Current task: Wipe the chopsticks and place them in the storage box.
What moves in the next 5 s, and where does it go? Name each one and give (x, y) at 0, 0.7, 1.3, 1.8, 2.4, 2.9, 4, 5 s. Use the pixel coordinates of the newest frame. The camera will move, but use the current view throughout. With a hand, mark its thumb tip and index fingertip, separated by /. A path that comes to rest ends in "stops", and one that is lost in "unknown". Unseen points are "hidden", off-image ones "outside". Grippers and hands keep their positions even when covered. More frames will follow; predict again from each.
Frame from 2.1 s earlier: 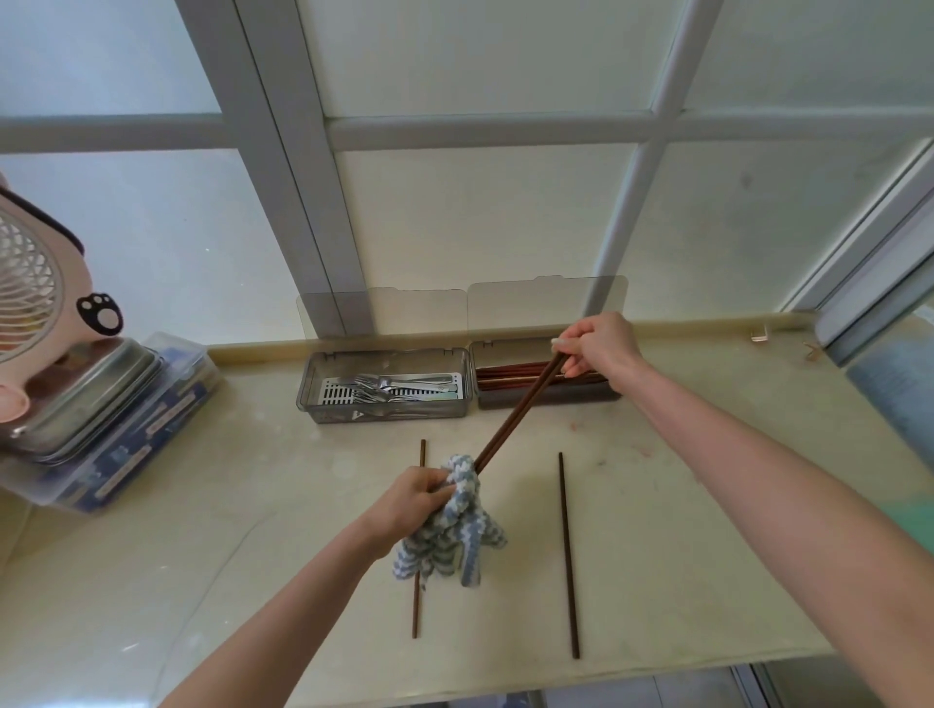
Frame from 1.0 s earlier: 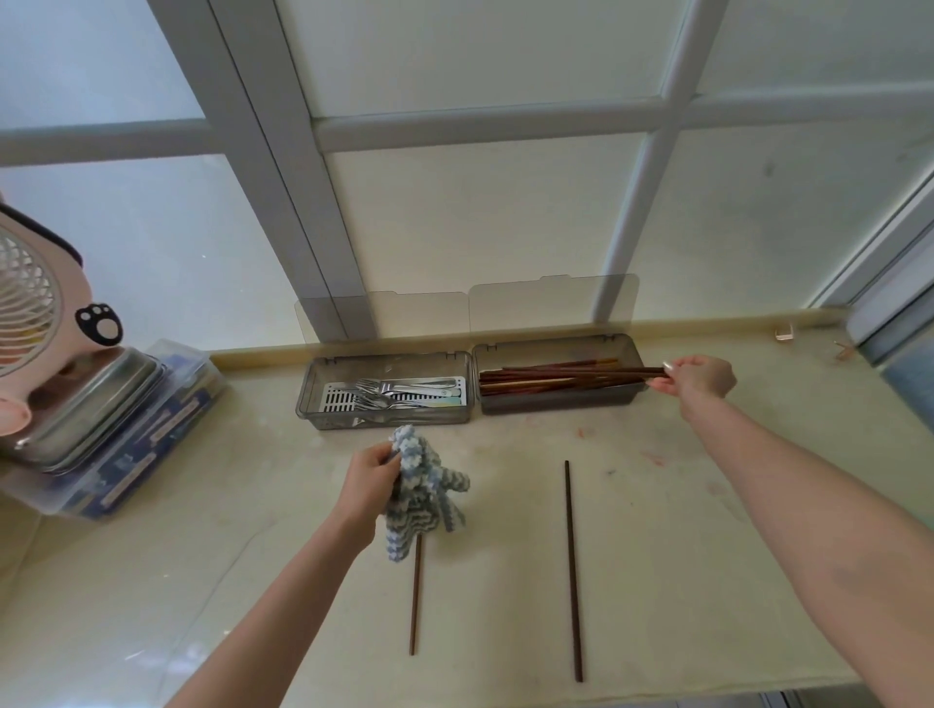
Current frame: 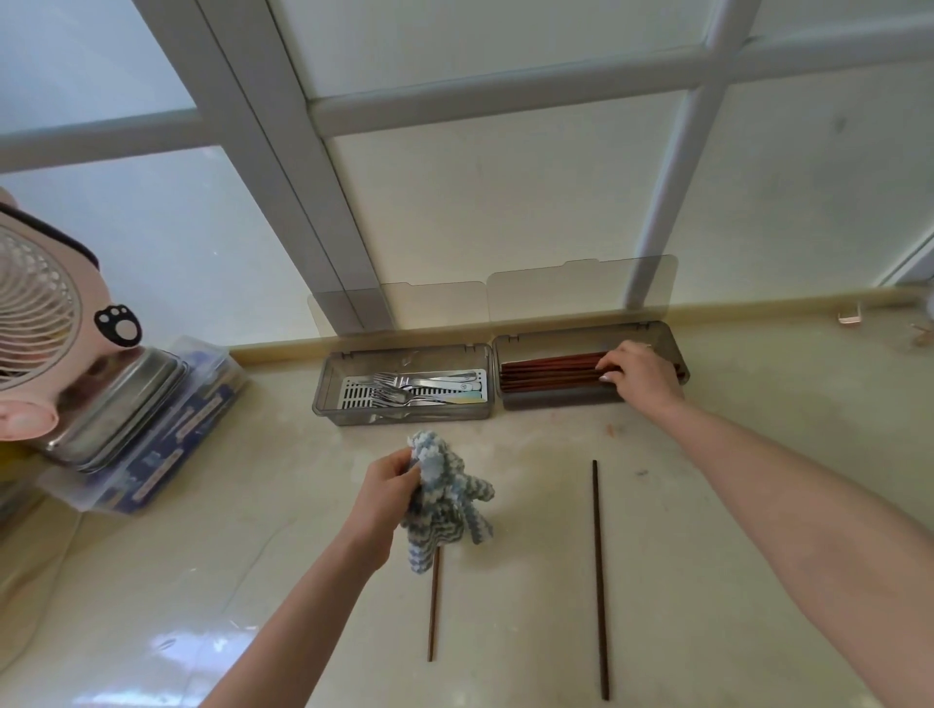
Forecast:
grey and white striped cloth: (444, 499) (447, 489) (390, 473) (322, 493) (292, 528) (321, 524) (382, 483) (390, 438)
dark brown chopstick: (600, 578) (600, 578) (599, 586) (487, 555) (432, 534) (443, 541) (437, 489) (381, 463)
brown chopstick: (438, 555) (438, 555) (438, 555) (438, 555) (438, 555) (442, 551) (437, 476) (385, 458)
left hand: (426, 466)/(446, 472) (429, 455)/(453, 457) (357, 446)/(375, 438) (284, 470)/(299, 459) (253, 511)/(274, 500) (284, 505)/(305, 492) (364, 464)/(379, 468) (350, 412)/(354, 402)
right hand: (601, 373)/(599, 368) (586, 374)/(581, 368) (596, 474)/(598, 477) (495, 475)/(497, 487) (449, 561)/(428, 573) (473, 543)/(451, 543) (436, 493)/(424, 485) (414, 505)/(404, 521)

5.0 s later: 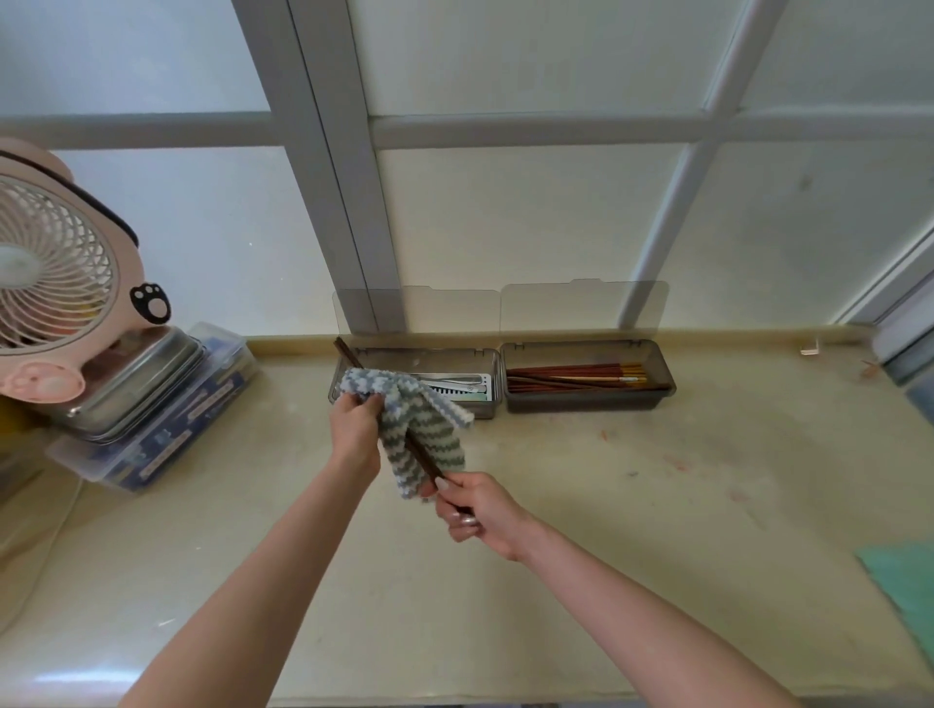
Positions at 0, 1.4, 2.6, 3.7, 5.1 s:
grey and white striped cloth: (413, 423) (394, 431) (437, 437) (481, 511) (509, 500)
dark brown chopstick: (413, 439) (415, 450) (416, 391) (532, 410) (582, 379)
brown chopstick: (410, 439) (412, 453) (409, 395) (528, 410) (579, 382)
left hand: (378, 396)/(382, 388) (364, 399)/(371, 401) (432, 427)/(441, 425) (480, 476)/(498, 481) (495, 464)/(514, 472)
right hand: (434, 485)/(425, 498) (459, 490)/(450, 509) (449, 441)/(442, 450) (530, 388)/(517, 394) (574, 380)/(571, 378)

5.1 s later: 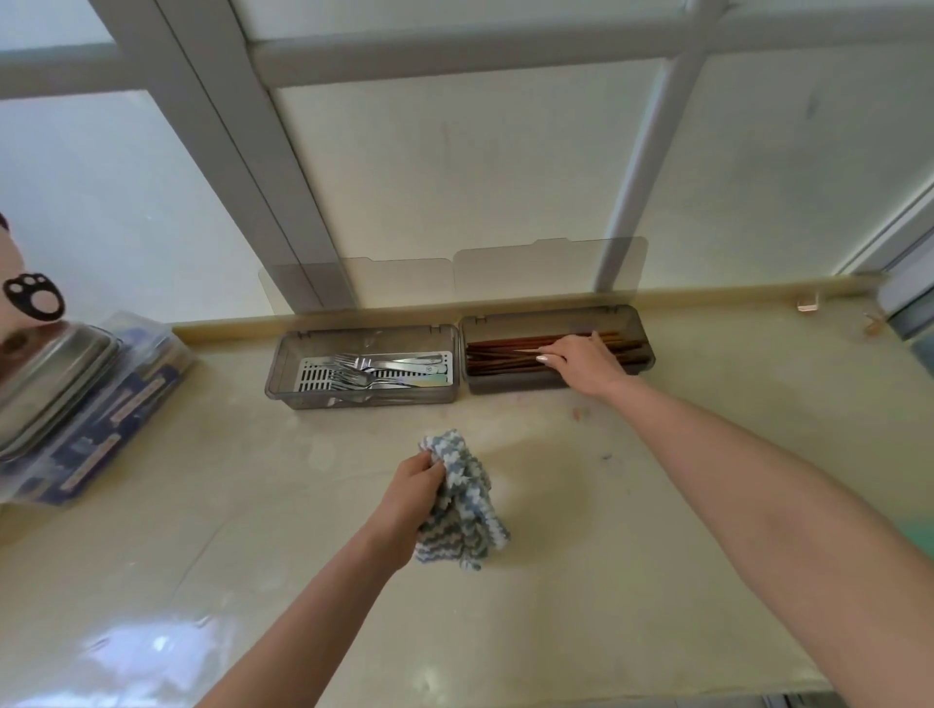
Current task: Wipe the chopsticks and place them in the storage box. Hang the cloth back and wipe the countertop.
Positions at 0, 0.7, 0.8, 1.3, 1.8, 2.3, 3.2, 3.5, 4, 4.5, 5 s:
grey and white striped cloth: (458, 504) (466, 493) (467, 492) (464, 483) (465, 472) (422, 458) (353, 241) (305, 48) outside outside outside
translucent chopstick box lid: (549, 276) (549, 276) (549, 276) (549, 276) (550, 274) (558, 337) (550, 340) stops
left hand: (443, 463)/(465, 471) (455, 453)/(474, 463) (455, 451)/(474, 462) (454, 445)/(473, 454) (451, 434)/(469, 442) (401, 423)/(420, 429) (288, 129)/(306, 166) outside outside outside (667, 354)/(684, 349)
right hand: (542, 354)/(541, 350) (542, 349)/(556, 343) (544, 344)/(559, 350) (539, 351)/(545, 342) (540, 263)/(548, 226) (472, 299)/(467, 294) (351, 77)/(380, 101) outside outside outside (693, 296)/(677, 281)

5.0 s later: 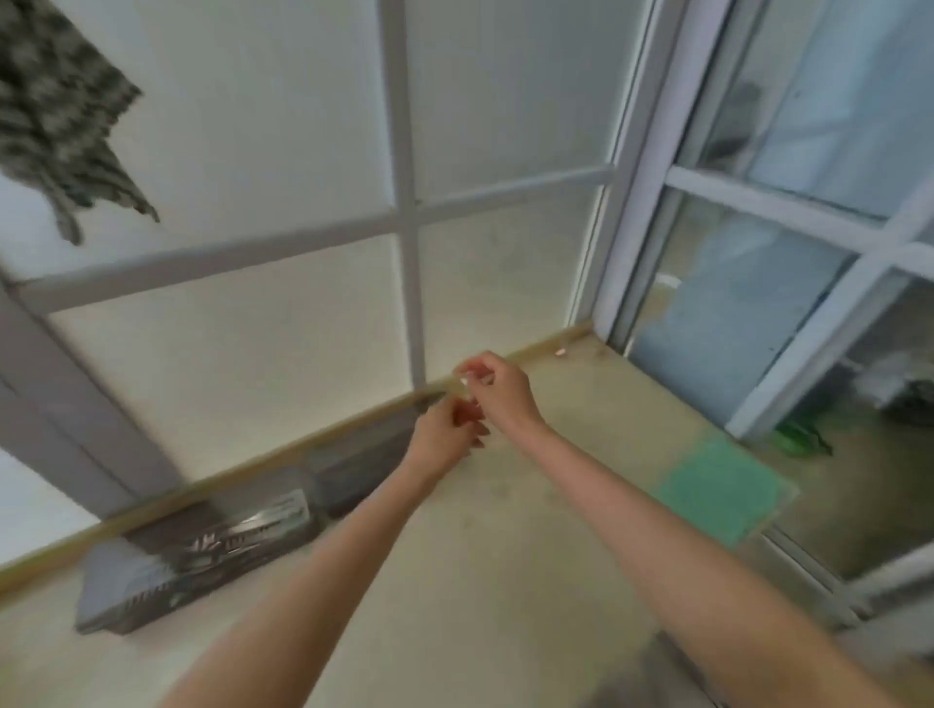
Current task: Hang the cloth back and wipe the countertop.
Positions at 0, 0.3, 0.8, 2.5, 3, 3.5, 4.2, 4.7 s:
green cloth: (721, 491) (721, 491) (723, 514) (352, 611) outside outside (509, 646) (540, 620)
left hand: (470, 428)/(480, 421) (671, 507)/(674, 493) (689, 550)/(676, 533) outside/(344, 693) outside outside outside outside
right hand: (473, 383)/(460, 376) (697, 495)/(691, 473) (694, 478)/(724, 463) (320, 636)/(302, 595) unknown

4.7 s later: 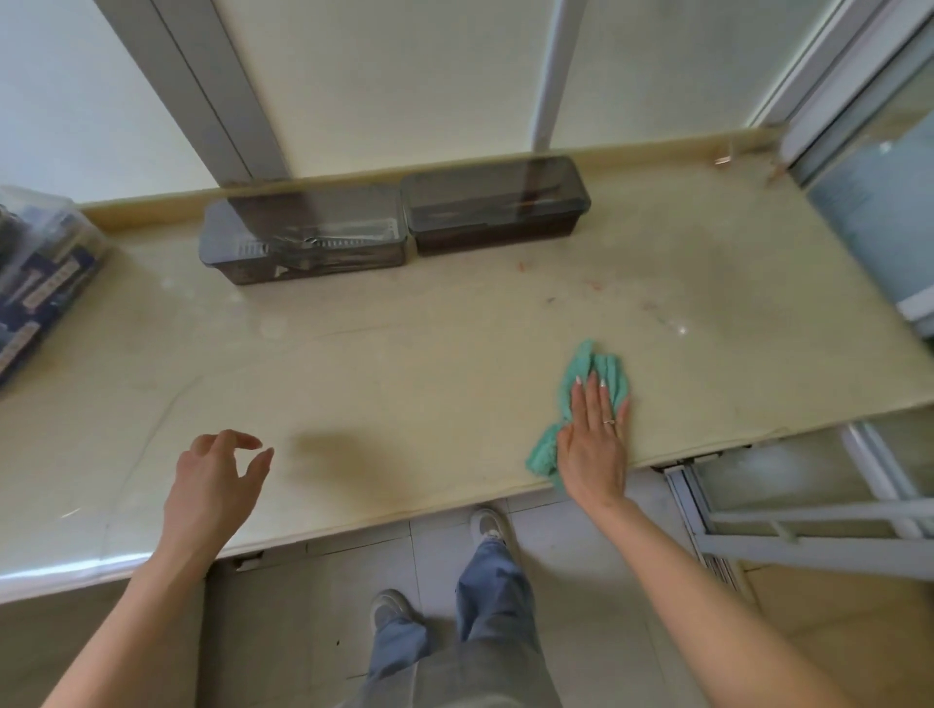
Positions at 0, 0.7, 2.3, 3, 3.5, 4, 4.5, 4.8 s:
green cloth: (584, 406) (619, 358) (86, 495) (423, 414) (641, 395) (646, 293) (646, 273) (705, 333)
left hand: (266, 451)/(255, 446) (300, 441)/(288, 433) (96, 518)/(96, 513) (280, 415)/(291, 409) (434, 370)/(447, 367) (482, 355)/(500, 347) (581, 308)/(595, 307) (637, 321)/(650, 320)
right hand: (572, 424)/(584, 394) (603, 339)/(624, 319) (101, 536)/(61, 526) (425, 441)/(406, 410) (641, 408)/(634, 379) (644, 269)/(661, 243) (642, 266)/(647, 238) (715, 339)/(727, 315)

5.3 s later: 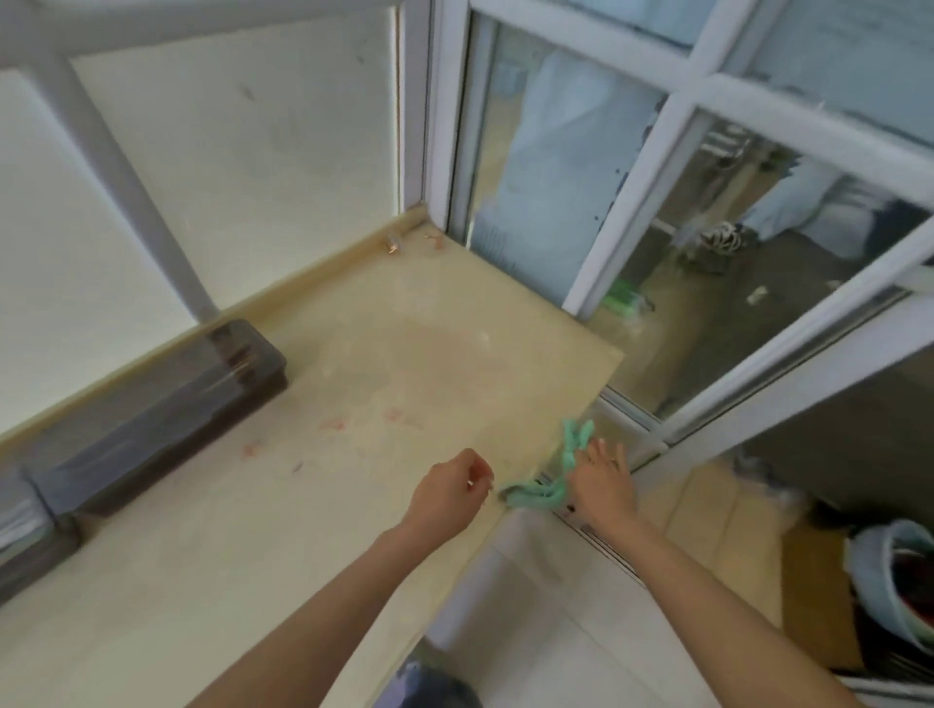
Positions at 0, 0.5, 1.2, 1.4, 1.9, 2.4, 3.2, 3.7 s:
green cloth: (558, 470) (551, 448) (479, 397) (494, 366) (520, 290) (564, 368) (557, 378) (559, 377)
left hand: (483, 478)/(486, 478) (540, 413)/(533, 408) (500, 326)/(495, 348) (521, 295)/(513, 324) (511, 340)/(509, 333) (566, 414)/(560, 412) (492, 381)/(484, 371) (562, 411)/(527, 370)
right hand: (575, 470)/(583, 454) (549, 418)/(552, 408) (509, 398)/(500, 384) (512, 362)/(517, 362) (580, 305)/(570, 299) (626, 363)/(618, 361) (574, 325)/(557, 316) (566, 369)/(546, 347)

